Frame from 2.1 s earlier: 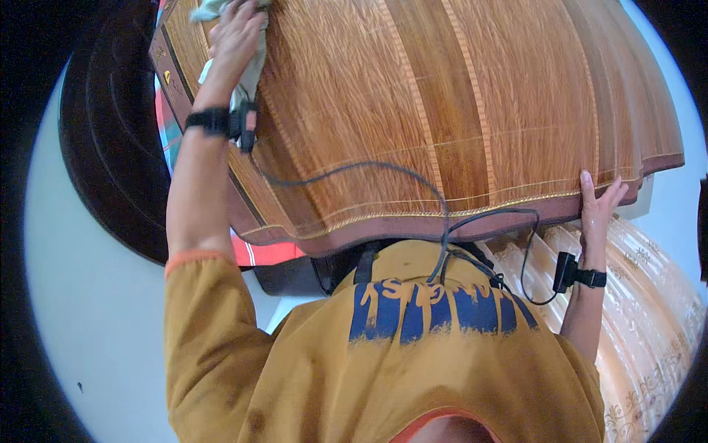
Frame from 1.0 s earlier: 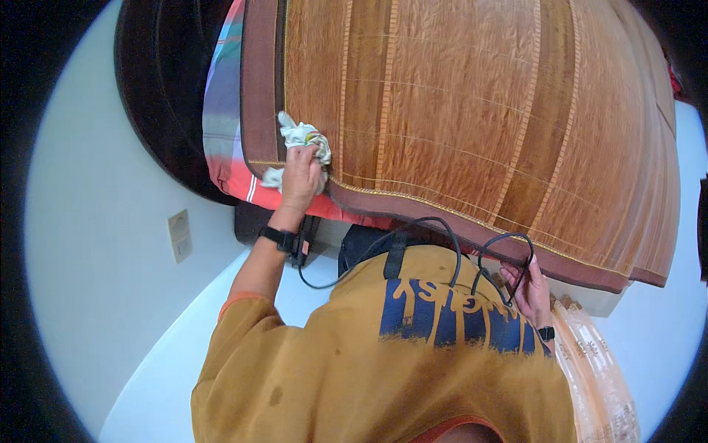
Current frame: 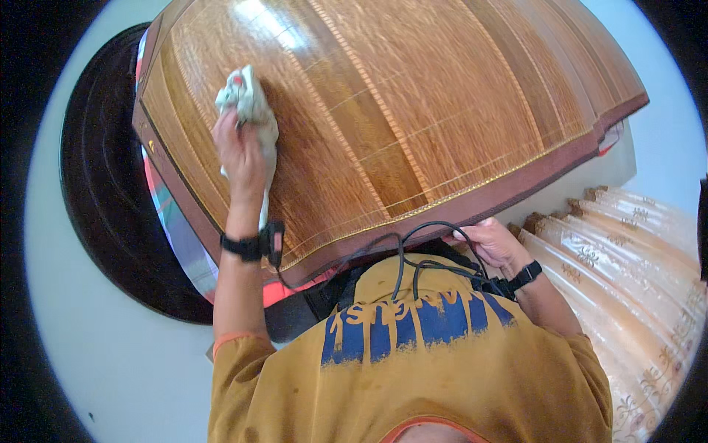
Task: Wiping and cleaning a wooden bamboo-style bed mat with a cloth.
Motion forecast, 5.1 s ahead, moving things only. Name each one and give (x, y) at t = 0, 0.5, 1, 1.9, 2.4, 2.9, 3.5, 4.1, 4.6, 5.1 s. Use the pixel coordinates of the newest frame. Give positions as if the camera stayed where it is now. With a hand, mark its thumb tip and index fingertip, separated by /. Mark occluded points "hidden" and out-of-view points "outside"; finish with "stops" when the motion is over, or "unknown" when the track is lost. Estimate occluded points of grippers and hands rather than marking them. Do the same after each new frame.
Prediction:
pale green cleaning cloth: (251, 120) (396, 97) (463, 169) (478, 122) outside (466, 96) (439, 155) (446, 109) (439, 83) (424, 180)
brown bamboo bed mat: (382, 72) (392, 46) (405, 21) (429, 16) (445, 22) (423, 14) (386, 29) (428, 118) (441, 95) (396, 43)
left hand: (263, 116)/(257, 101) (376, 85)/(386, 75) (477, 219)/(493, 211) (468, 111)/(478, 107) (442, 0)/outside (439, 89)/(456, 81) (438, 207)/(466, 194) (347, 107)/(396, 72) (443, 66)/(432, 36) (408, 240)/(423, 230)
right hand: (454, 228)/(444, 219) (446, 228)/(434, 227) (490, 221)/(483, 194) (496, 201)/(486, 198) (489, 207)/(482, 211) (502, 201)/(495, 186) (485, 201)/(478, 184) (530, 205)/(526, 179) (517, 214)/(505, 184) (508, 215)/(497, 190)

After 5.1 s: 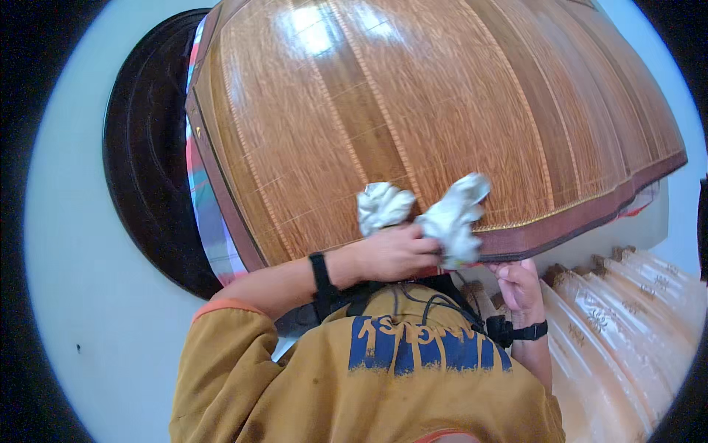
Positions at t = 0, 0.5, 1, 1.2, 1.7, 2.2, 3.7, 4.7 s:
pale green cleaning cloth: (431, 216) (308, 244) (403, 224) (313, 234) (281, 215) (255, 245) (249, 128) (251, 245)
brown bamboo bed mat: (437, 72) (414, 77) (396, 84) (394, 94) (384, 25) stops
left hand: (403, 270)/(419, 264) (327, 260)/(328, 252) (398, 263)/(401, 256) (314, 252)/(312, 242) (310, 225)/(304, 214) (246, 238)/(243, 230) (255, 118)/(250, 107) (254, 264)/(246, 262)
right hand: (504, 269)/(501, 241) (486, 257)/(479, 245) (462, 264)/(453, 260) (465, 262)/(454, 266) (454, 148)/(464, 112) (397, 69)/(422, 15) (403, 83)/(434, 19) (407, 82)/(442, 21)

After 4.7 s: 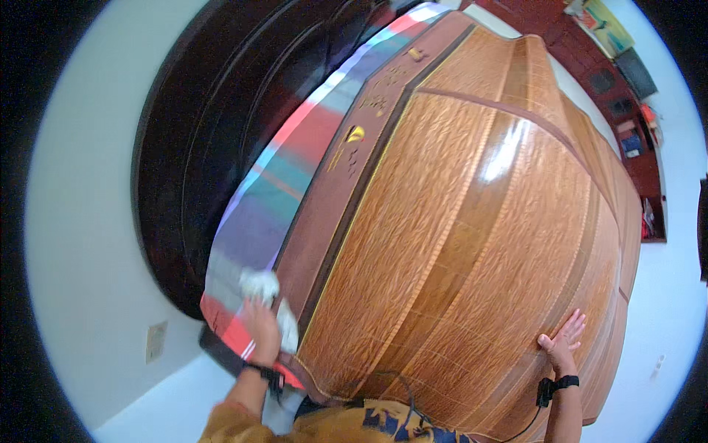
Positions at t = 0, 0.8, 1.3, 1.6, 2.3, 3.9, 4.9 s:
pale green cleaning cloth: (269, 301) (510, 155) (526, 270) (544, 148) (528, 283) (544, 400) (425, 408)
brown bamboo bed mat: (531, 210) (531, 210) (531, 210) (531, 210) (531, 210) (548, 303) (511, 274)
left hand: (262, 325)/(252, 314) (508, 194)/(518, 191) (520, 247)/(529, 251) (540, 148)/(548, 145) (515, 281)/(526, 280) (545, 395)/(547, 397) (403, 413)/(417, 413)
right hand: (534, 339)/(576, 310) (521, 338)/(569, 312) (519, 339)/(568, 313) (516, 334)/(564, 307) (523, 327)/(568, 303) (518, 440)/(516, 436) outside/(500, 438)

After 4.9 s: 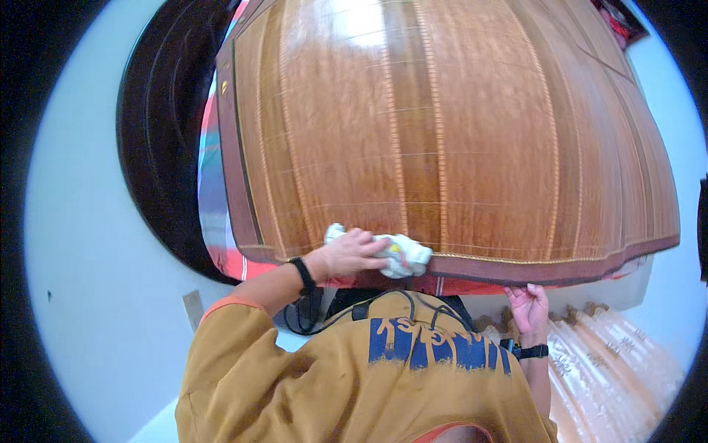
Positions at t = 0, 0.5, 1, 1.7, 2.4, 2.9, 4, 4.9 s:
pale green cleaning cloth: (389, 253) (268, 230) (290, 269) (252, 284) (190, 316) (289, 253) (278, 280) (272, 269)
brown bamboo bed mat: (448, 94) (432, 82) (430, 68) (421, 49) (411, 54) (482, 58) (492, 77) (438, 60)
left hand: (366, 265)/(381, 261) (267, 230)/(258, 221) (274, 255)/(286, 245) (232, 278)/(242, 264) (152, 309)/(151, 291) (402, 316)/(423, 282) (367, 310)/(342, 293) (243, 245)/(249, 249)
right hand: (529, 290)/(529, 277) (513, 281)/(505, 271) (515, 270)/(501, 268) (512, 267)/(499, 265) (497, 261)/(484, 261) (502, 256)/(489, 257) (500, 263)/(489, 264) (501, 267)/(490, 269)

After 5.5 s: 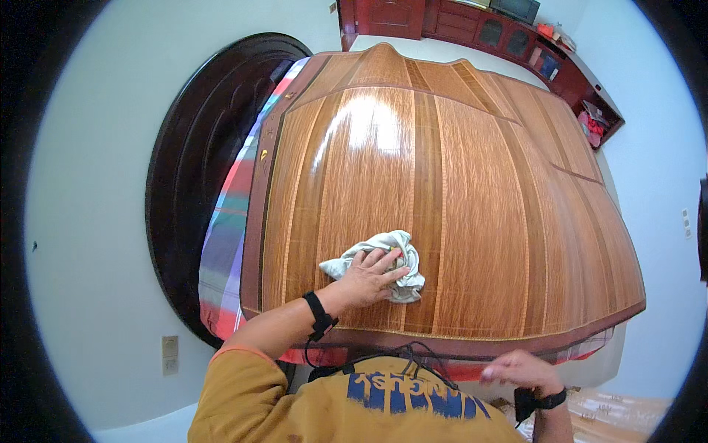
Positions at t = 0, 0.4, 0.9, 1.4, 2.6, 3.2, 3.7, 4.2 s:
pale green cleaning cloth: (382, 264) (354, 167) (432, 121) (275, 160) (327, 254) (456, 217) (513, 318) (537, 252)
brown bamboo bed mat: (437, 172) (437, 172) (437, 172) (437, 172) (437, 172) (437, 172) (543, 231) (571, 245)
left hand: (383, 289)/(403, 269) (368, 166)/(366, 150) (423, 116)/(427, 109) (284, 160)/(286, 157) (348, 248)/(352, 246) (463, 200)/(463, 193) (516, 325)/(527, 322) (538, 282)/(542, 276)
right hand: (493, 359)/(493, 360) (455, 200)/(482, 163) (446, 218)/(474, 178) unknown

